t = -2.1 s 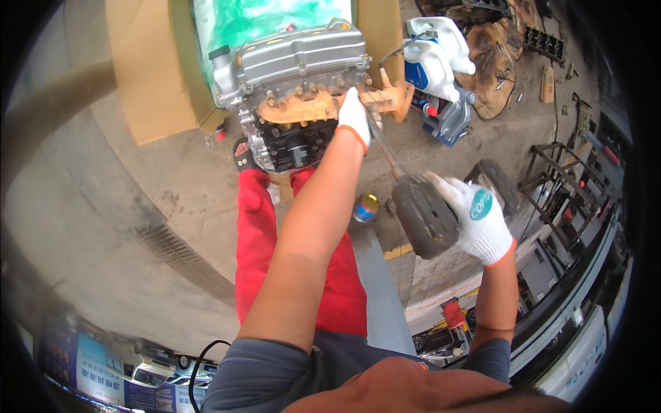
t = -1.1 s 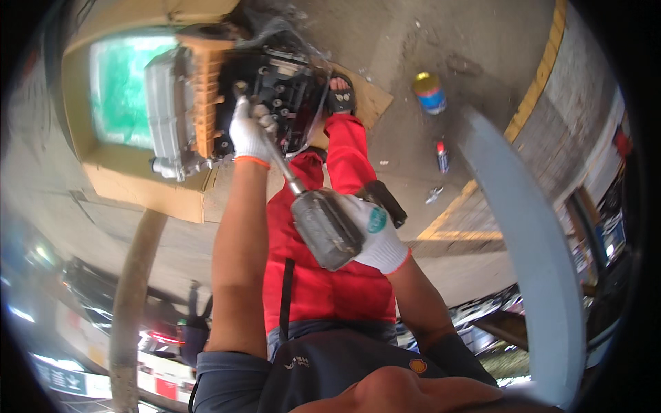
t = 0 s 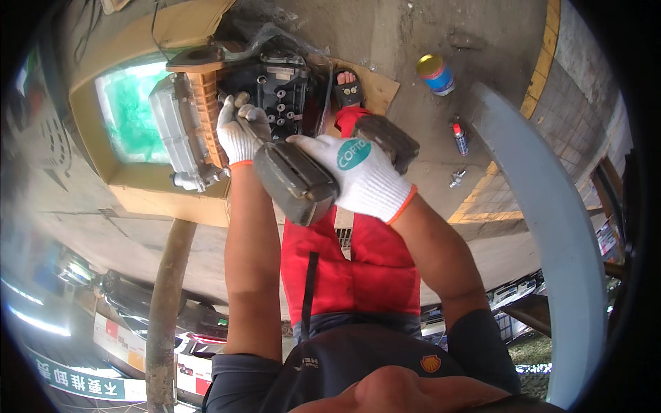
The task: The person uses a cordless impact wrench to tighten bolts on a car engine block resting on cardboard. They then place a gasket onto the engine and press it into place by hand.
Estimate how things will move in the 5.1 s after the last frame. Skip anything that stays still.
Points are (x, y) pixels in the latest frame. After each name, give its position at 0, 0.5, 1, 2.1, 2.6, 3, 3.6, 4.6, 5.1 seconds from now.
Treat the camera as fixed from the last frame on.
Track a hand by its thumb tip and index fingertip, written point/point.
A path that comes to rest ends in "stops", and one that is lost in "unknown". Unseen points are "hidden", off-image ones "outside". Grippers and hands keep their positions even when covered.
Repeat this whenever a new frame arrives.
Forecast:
black cordless impact wrench with extension socket: (296, 182) (301, 184) (291, 201) (398, 211) (283, 99) (258, 99) (227, 83) (233, 83) (245, 86)
left hand: (226, 99)/(229, 101) (223, 96)/(227, 101) (217, 95)/(221, 104) (255, 91)/(258, 92) (198, 68)/(203, 63) (200, 70)/(205, 66) (197, 63)/(203, 61) (202, 61)/(204, 61) (203, 61)/(204, 60)
right hand: (312, 183)/(297, 140) (322, 157)/(293, 136) (317, 158)/(289, 135) (404, 170)/(378, 178) (293, 169)/(260, 124) (273, 160)/(244, 129) (200, 136)/(181, 96) (205, 125)/(165, 98) (208, 128)/(164, 115)

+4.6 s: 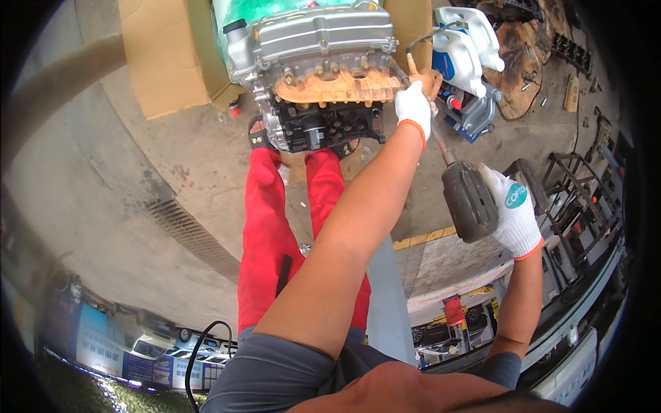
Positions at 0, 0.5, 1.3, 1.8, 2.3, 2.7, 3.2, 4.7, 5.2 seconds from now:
black cordless impact wrench with extension socket: (470, 199) (464, 200) (456, 211) (351, 261) (337, 238) (349, 224) (341, 229) (342, 238) (352, 228)
left hand: (415, 80)/(419, 88) (412, 79)/(417, 85) (420, 75)/(418, 82) (311, 118)/(309, 119) (310, 103)/(308, 107) (316, 100)/(314, 105) (314, 102)/(316, 108) (312, 106)/(314, 112) (302, 96)/(313, 103)
right hand: (475, 212)/(478, 166) (472, 212)/(475, 171) (427, 227)/(437, 202) (367, 248)/(349, 235) (331, 248)/(330, 223) (331, 241)/(336, 214) (327, 238)/(335, 209) (326, 241)/(328, 222) (362, 237)/(351, 193)

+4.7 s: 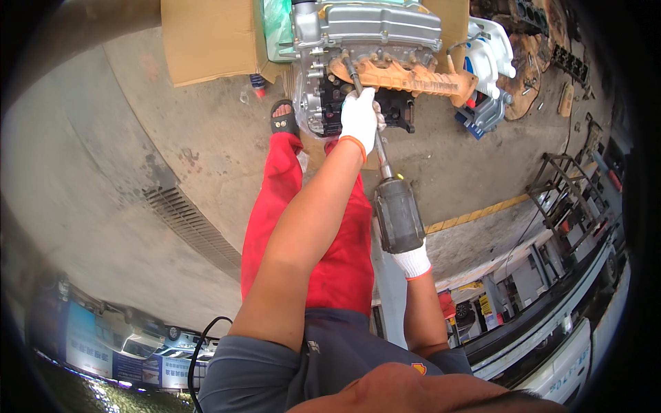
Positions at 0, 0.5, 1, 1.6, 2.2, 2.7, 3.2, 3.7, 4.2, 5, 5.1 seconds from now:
black cordless impact wrench with extension socket: (398, 214) (415, 202) (407, 203) (387, 236) (375, 228) (374, 223) (366, 225) (366, 223) (362, 221) (309, 219) (320, 222)
left hand: (370, 88)/(370, 94) (359, 77)/(369, 86) (349, 65)/(346, 72) (341, 94)/(347, 109) (340, 85)/(348, 98) (340, 83)/(347, 95) (338, 83)/(344, 97) (336, 81)/(342, 95) (338, 79)/(342, 93) (316, 68)/(322, 84) (313, 69)/(320, 87)
right hand: (379, 218)/(382, 199) (428, 207)/(423, 166) (411, 216)/(412, 162) (386, 236)/(387, 209) (375, 222)/(374, 202) (370, 219)/(373, 196) (369, 228)/(375, 189) (365, 226)/(373, 190) (372, 226)/(375, 187) (342, 230)/(358, 193) (344, 225)/(356, 197)

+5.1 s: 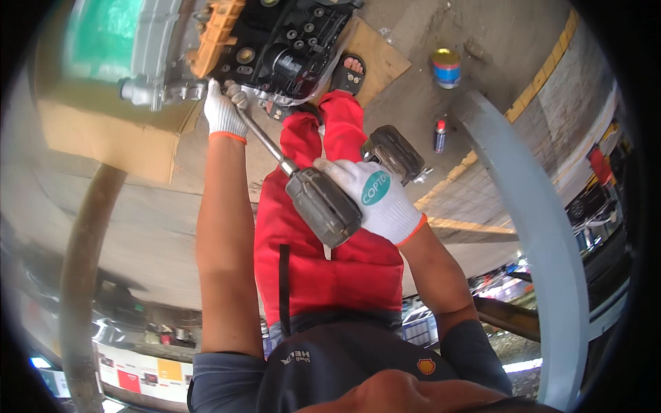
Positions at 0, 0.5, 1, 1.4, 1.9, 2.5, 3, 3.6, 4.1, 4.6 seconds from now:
black cordless impact wrench with extension socket: (323, 205) (318, 215) (285, 212) (318, 192) (303, 206) (294, 210) (332, 199) (325, 193) (315, 162) (323, 143)
left hand: (208, 79)/(225, 83) (218, 56)/(239, 61) (210, 53)/(225, 52) (211, 52)/(224, 58) (210, 53)/(223, 62) (206, 56)/(218, 63) (224, 51)/(245, 52) (226, 36)/(248, 36) (225, 6)/(246, 9) outside/(237, 6)
right hand: (332, 203)/(317, 163) (326, 209)/(326, 167) (324, 193)/(309, 153) (337, 180)/(327, 137) (313, 190)/(311, 152) (326, 187)/(319, 147) (354, 187)/(349, 145) (350, 174)/(350, 135) (353, 147)/(353, 101) (381, 118)/(378, 58)

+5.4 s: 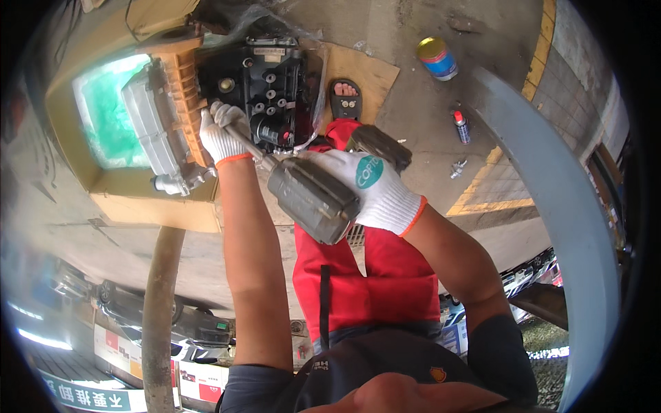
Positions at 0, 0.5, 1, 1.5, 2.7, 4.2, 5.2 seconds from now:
black cordless impact wrench with extension socket: (313, 198) (349, 211) (321, 152) (357, 135) (379, 129) (239, 72) (269, 106)
left hand: (200, 105)/(207, 113) (222, 94)/(233, 87) (200, 74)/(208, 76) (212, 74)/(223, 68) (213, 72)/(225, 68) (178, 54)/(177, 54) (182, 70)/(188, 65)
right hand: (314, 200)/(302, 160) (344, 213)/(336, 173) (323, 161)/(295, 122) (343, 143)/(321, 117) (380, 135)/(356, 120) (241, 110)/(187, 52) (235, 98)/(225, 90)

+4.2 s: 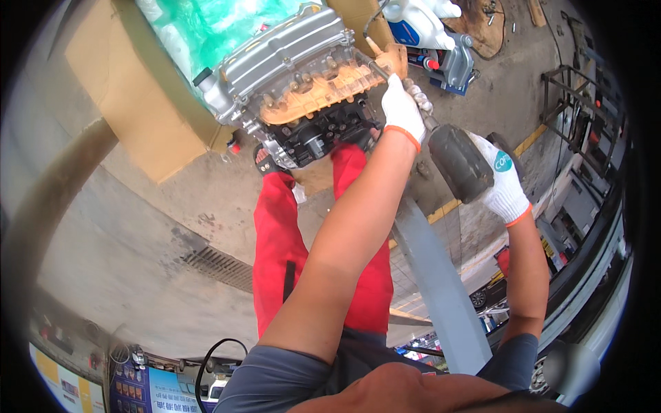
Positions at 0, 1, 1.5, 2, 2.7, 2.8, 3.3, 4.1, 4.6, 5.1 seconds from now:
black cordless impact wrench with extension socket: (460, 162) (446, 173) (456, 168) (454, 160) (426, 171) (445, 169) (434, 197) (439, 176) (436, 190) (401, 204)
left hand: (390, 71)/(405, 83) (383, 80)/(396, 90) (391, 78)/(407, 87) (388, 73)/(376, 68) (376, 66)/(372, 61) (376, 66)/(370, 62) (357, 77)/(353, 75) (354, 79)/(348, 75) (358, 79)/(350, 73) (328, 92)/(321, 86)
right hand: (461, 175)/(461, 137) (456, 167)/(440, 150) (454, 179)/(446, 154) (456, 171)/(452, 133) (438, 173)/(426, 147) (436, 186)/(430, 158) (433, 200)/(419, 176) (457, 175)/(435, 137) (445, 204)/(435, 151) (406, 213)/(399, 172)

